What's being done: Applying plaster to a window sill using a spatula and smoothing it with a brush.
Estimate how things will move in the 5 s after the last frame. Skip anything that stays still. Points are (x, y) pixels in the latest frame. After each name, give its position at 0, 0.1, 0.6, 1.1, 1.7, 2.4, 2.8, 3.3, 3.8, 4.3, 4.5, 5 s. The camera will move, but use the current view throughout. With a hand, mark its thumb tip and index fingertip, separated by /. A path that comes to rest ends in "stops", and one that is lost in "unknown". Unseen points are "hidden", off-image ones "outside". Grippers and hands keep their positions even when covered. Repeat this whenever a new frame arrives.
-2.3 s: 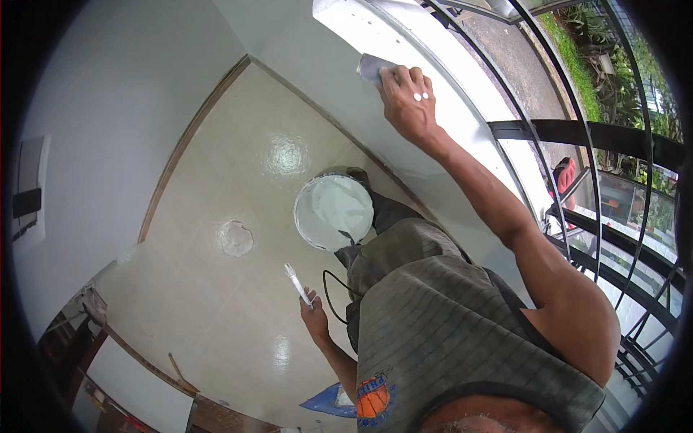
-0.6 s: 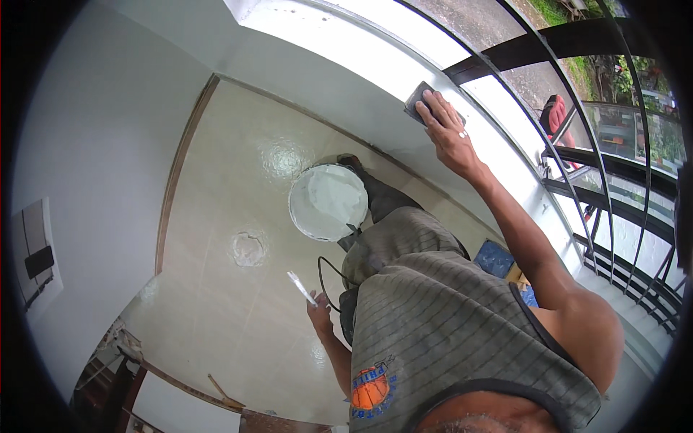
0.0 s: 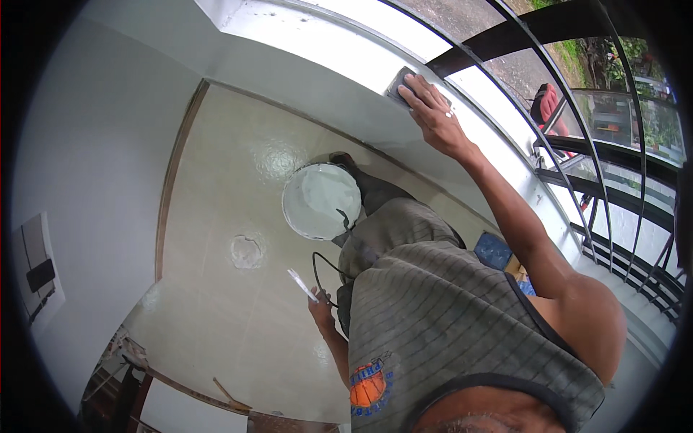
dark rectangular sandpaper piece: (409, 89) (397, 76) (416, 83) (406, 86) (353, 61) (292, 26) (291, 27) (287, 2) (277, 4) (287, 7) stops
white paintbrush: (302, 286) (303, 285) (302, 287) (307, 291) (319, 294) (329, 297) (320, 304) (322, 300) (329, 292) (333, 294) (336, 298) (329, 301)
left hand: (324, 293)/(315, 287) (324, 292)/(315, 287) (323, 295)/(315, 289) (330, 298)/(321, 292) (342, 298)/(331, 293) (350, 298)/(343, 293) (340, 305)/(333, 301) (343, 303)/(335, 298) (349, 295)/(341, 291) (350, 294)/(344, 291) (352, 296)/(348, 294) (349, 302)/(340, 299)
right hand: (411, 109)/(397, 88) (402, 97)/(390, 76) (422, 104)/(414, 82) (416, 103)/(405, 82) (369, 75)/(351, 57) (283, 36)/(282, 17) (287, 36)/(279, 19) outside (288, 9)/(280, 2) outside/(277, 1) (292, 5)/(294, 3) (306, 8)/outside

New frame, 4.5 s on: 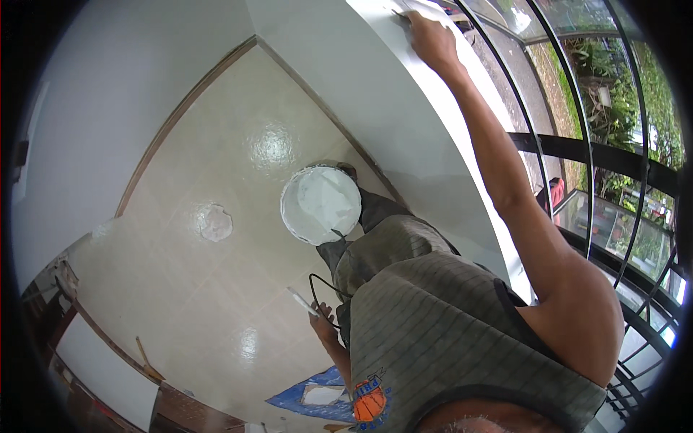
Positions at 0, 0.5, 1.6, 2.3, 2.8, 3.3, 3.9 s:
dark rectangular sandpaper piece: (405, 18) (402, 17) (417, 98) (322, 271) (320, 277) (223, 262) (206, 217)
white paintbrush: (303, 302) (295, 303) (282, 292) (283, 265) (277, 260) (196, 230) (197, 184)
left hand: (321, 306)/(315, 301) (317, 310)/(306, 304) (302, 299)/(292, 292) (304, 288)/(300, 266) (293, 278)/(286, 271) (203, 253)/(199, 243) (183, 204)/(181, 194)
right hand: (410, 17)/(408, 16) (414, 25)/(404, 8) (425, 117)/(415, 98) (337, 273)/(328, 264) (333, 284)/(323, 273) (236, 274)/(232, 263) (213, 229)/(213, 219)

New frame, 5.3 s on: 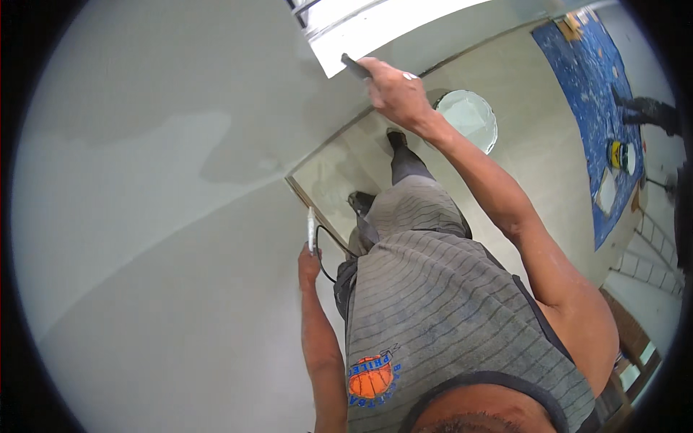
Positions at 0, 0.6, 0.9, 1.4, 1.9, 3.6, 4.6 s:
dark rectangular sandpaper piece: (358, 68) (316, 99) (310, 115) (313, 101) (355, 180) (340, 125) (379, 42)
white paintbrush: (312, 231) (320, 259) (322, 259) (315, 255) (304, 234) (300, 221) (305, 217)
left hand: (317, 250)/(315, 243) (334, 273)/(331, 265) (336, 273)/(333, 265) (326, 269)/(326, 262) (321, 242)/(308, 228) (306, 229)/(303, 218) (313, 225)/(311, 214)
right hand: (376, 77)/(367, 60) (334, 104)/(316, 97) (324, 117)/(308, 101) (320, 106)/(309, 94) (369, 179)/(365, 171) (361, 111)/(361, 113) (419, 61)/(417, 76)

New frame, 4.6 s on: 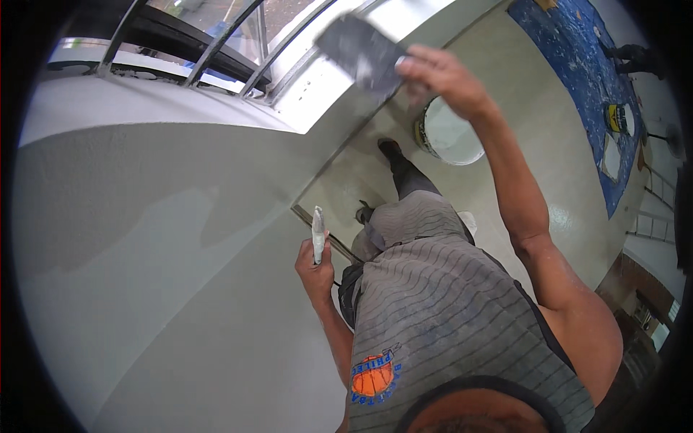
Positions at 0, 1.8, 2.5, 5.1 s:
dark rectangular sandpaper piece: (362, 54) (350, 88) (464, 16) (407, 138)
white paintbrush: (318, 235) (315, 209) (322, 212) (326, 251)
left hand: (328, 241)/(325, 231) (318, 225)/(315, 220) (326, 227)/(324, 223) (334, 264)/(331, 261)
right hand: (405, 68)/(406, 82) (374, 75)/(381, 75) outside/(499, 1) (415, 110)/(416, 109)

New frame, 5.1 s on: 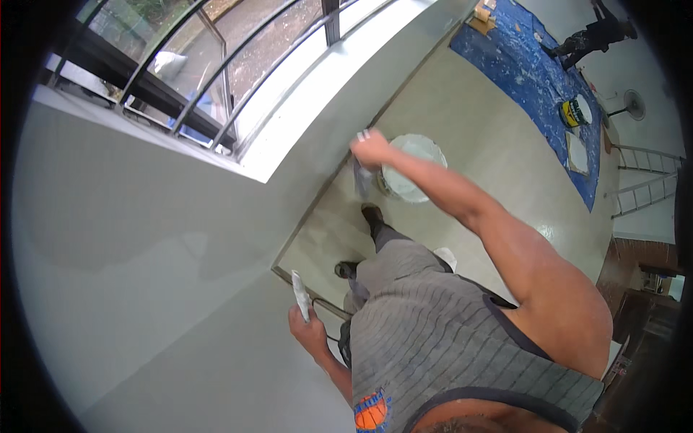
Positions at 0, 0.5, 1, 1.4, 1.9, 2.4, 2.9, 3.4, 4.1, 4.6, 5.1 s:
dark rectangular sandpaper piece: (363, 179) (368, 211) (383, 213) (425, 232) (459, 201) (415, 225) (415, 232) (447, 179) (454, 202) (429, 266) (446, 290)
white paintbrush: (301, 296) (324, 238) (373, 210) (416, 231) (450, 201) (405, 238) (407, 248) (446, 190) (458, 217) (427, 281) (444, 305)
left hand: (311, 308)/(307, 305) (328, 260)/(321, 247) (384, 232)/(376, 231) (420, 252)/(416, 244) (459, 225)/(453, 219) (427, 236)/(416, 234) (428, 237)/(417, 237) (464, 185)/(455, 189) (472, 203)/(462, 206) (444, 269)/(435, 271) (456, 288)/(447, 291)
right hand: (366, 151)/(367, 151) (390, 207)/(390, 203) (395, 208)/(399, 202) (433, 227)/(430, 224) (482, 176)/(472, 179) (398, 72)/(391, 53) (385, 59)/(372, 43) (409, 27)/(403, 14) (382, 65)/(368, 53) (372, 60)/(363, 38) (345, 94)/(324, 75)

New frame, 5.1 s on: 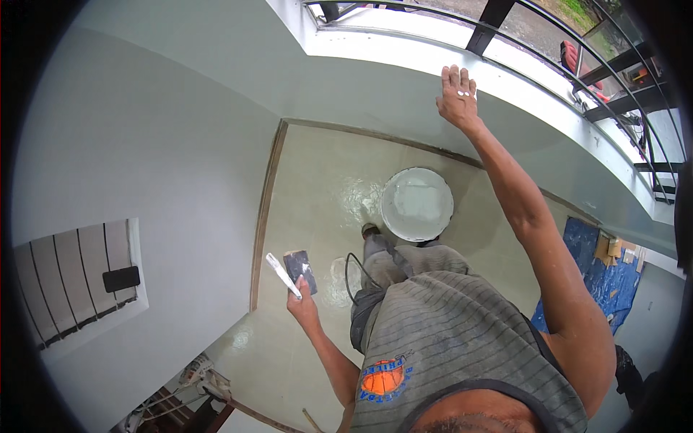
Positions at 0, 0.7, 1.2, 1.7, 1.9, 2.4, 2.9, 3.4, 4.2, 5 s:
dark rectangular sandpaper piece: (300, 273) (292, 186) (276, 184) (249, 172) (250, 171) (263, 152) (267, 146) (264, 149) (267, 152) (262, 162)
white paintbrush: (284, 276) (268, 185) (259, 182) (228, 176) (229, 177) (241, 158) (248, 149) (246, 151) (249, 155) (243, 162)
left hand: (304, 282)/(300, 275) (285, 201)/(291, 198) (270, 195)/(273, 192) (248, 182)/(250, 182) (252, 176)/(254, 178) (261, 162)/(262, 160) (265, 157)/(264, 158) (262, 159)/(262, 159) (269, 159)/(269, 161) (262, 172)/(264, 164)
right hand: (443, 96)/(448, 68) (459, 109)/(471, 81) (461, 94)/(476, 83) (299, 13)/outside outside (295, 59)/(313, 28) (286, 36)/(309, 5) unknown

